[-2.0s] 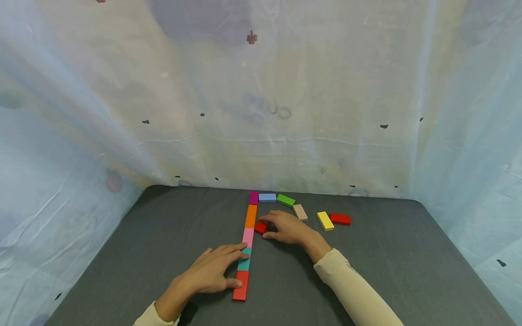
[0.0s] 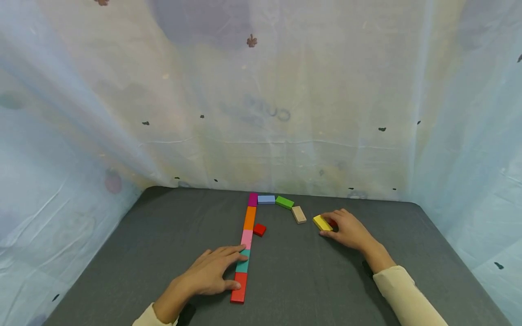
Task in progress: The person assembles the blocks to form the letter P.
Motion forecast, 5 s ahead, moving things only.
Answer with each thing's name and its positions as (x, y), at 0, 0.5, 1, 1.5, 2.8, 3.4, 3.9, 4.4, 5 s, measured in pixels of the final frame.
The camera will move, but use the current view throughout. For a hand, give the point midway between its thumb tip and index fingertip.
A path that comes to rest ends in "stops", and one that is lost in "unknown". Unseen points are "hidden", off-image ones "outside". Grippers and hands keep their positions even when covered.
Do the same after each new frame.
yellow block: (322, 223) (321, 225) (322, 226) (321, 227) (322, 226) (321, 222) (317, 222) (306, 223) (293, 224)
right hand: (318, 226) (318, 229) (320, 229) (320, 231) (322, 228) (319, 225) (315, 224) (304, 225) (291, 227)

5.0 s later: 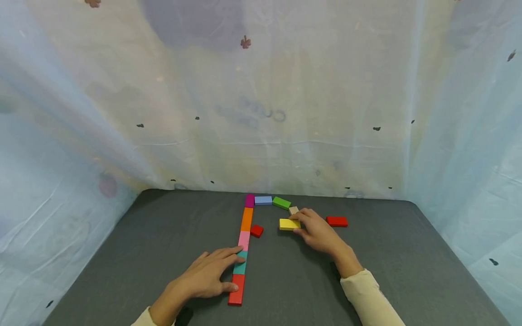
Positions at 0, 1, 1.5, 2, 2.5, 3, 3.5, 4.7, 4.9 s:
yellow block: (290, 225) (276, 230) stops
right hand: (288, 227) (274, 232) (273, 234) (273, 234) (271, 234) (270, 234) (270, 234) (301, 224) (317, 223)

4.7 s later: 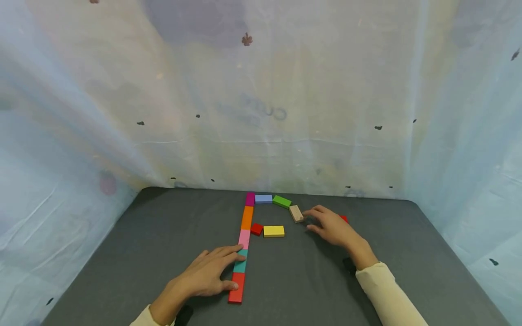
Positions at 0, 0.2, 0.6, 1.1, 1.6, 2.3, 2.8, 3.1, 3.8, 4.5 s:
long red rectangular block: (344, 218) (344, 218) (336, 220) (335, 222) (336, 220) (334, 221) (333, 222) (333, 222) (331, 223) (327, 225)
right hand: (302, 223) (318, 222) (329, 222) (332, 222) (332, 221) (329, 222) stops

